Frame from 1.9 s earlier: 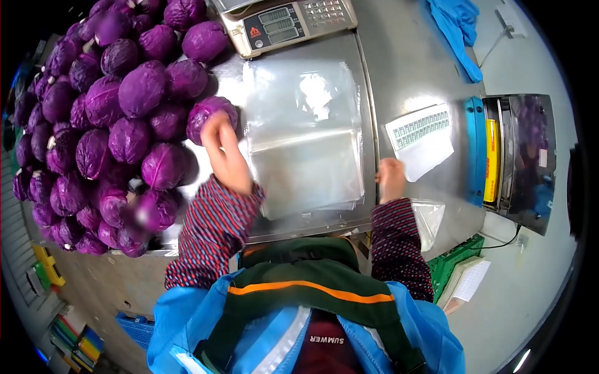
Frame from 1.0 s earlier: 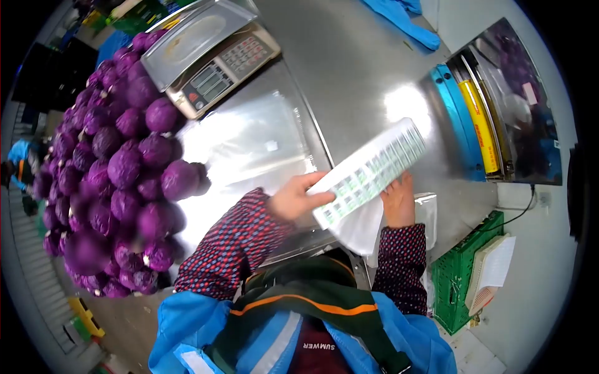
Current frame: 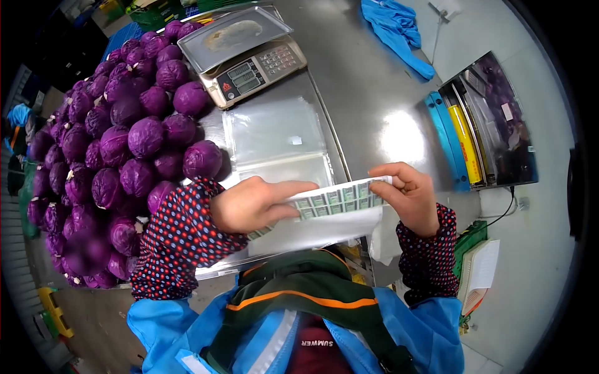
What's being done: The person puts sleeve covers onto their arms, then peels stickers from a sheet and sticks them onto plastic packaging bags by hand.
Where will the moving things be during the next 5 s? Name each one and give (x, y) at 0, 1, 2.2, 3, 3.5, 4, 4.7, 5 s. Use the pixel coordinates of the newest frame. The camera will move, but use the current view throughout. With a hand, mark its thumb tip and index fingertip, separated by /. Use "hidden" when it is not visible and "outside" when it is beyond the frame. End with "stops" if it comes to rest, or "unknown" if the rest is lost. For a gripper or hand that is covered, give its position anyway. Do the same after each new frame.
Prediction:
white sheet of green stickers: (323, 213) (346, 227) (380, 214) (376, 181) (378, 176) stops
left hand: (292, 218)/(313, 187) (338, 213)/(342, 194) (401, 174)/(400, 175) (277, 174)/(274, 170) (250, 169)/(249, 167) (252, 176)/(251, 170) (265, 211)/(264, 207) (260, 197)/(260, 193)
right hand: (374, 192)/(371, 168) (400, 193)/(399, 197) (416, 186)/(419, 180) (331, 170)/(331, 176) (323, 166)/(322, 170) (317, 164)/(320, 159) (306, 177)/(305, 168) (300, 175)/(300, 164)

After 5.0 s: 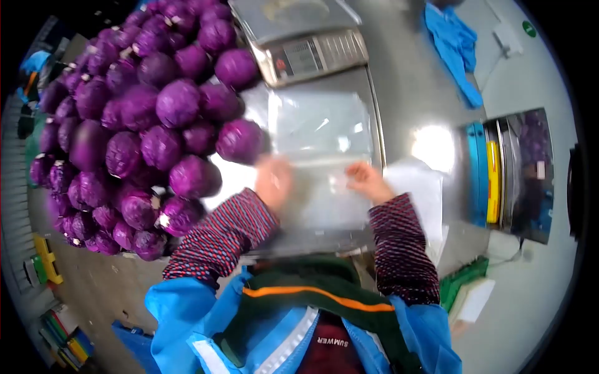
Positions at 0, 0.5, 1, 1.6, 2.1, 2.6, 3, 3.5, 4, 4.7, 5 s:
white sheet of green stickers: (415, 194) (415, 194) (427, 204) (463, 199) (438, 206) (422, 243) (370, 253) (371, 245) (378, 255) (395, 262) (396, 262)
left hand: (296, 193)/(297, 189) (306, 169)/(297, 152) (385, 183)/(385, 148) (437, 218)/(450, 216) (376, 221)/(371, 190) (341, 218)/(344, 191) (325, 206)/(302, 157) (334, 222)/(346, 182) (318, 203)/(322, 185) (379, 240)/(389, 216) (386, 237)/(407, 220)
right hand: (347, 183)/(348, 171) (383, 181)/(389, 173) (387, 217)/(391, 207) (459, 214)/(453, 198) (426, 218)/(429, 193) (475, 223)/(501, 200) (420, 228)/(423, 210) (414, 230)/(415, 212) (428, 242)/(431, 231) (430, 244)/(429, 222) (419, 240)/(420, 222)

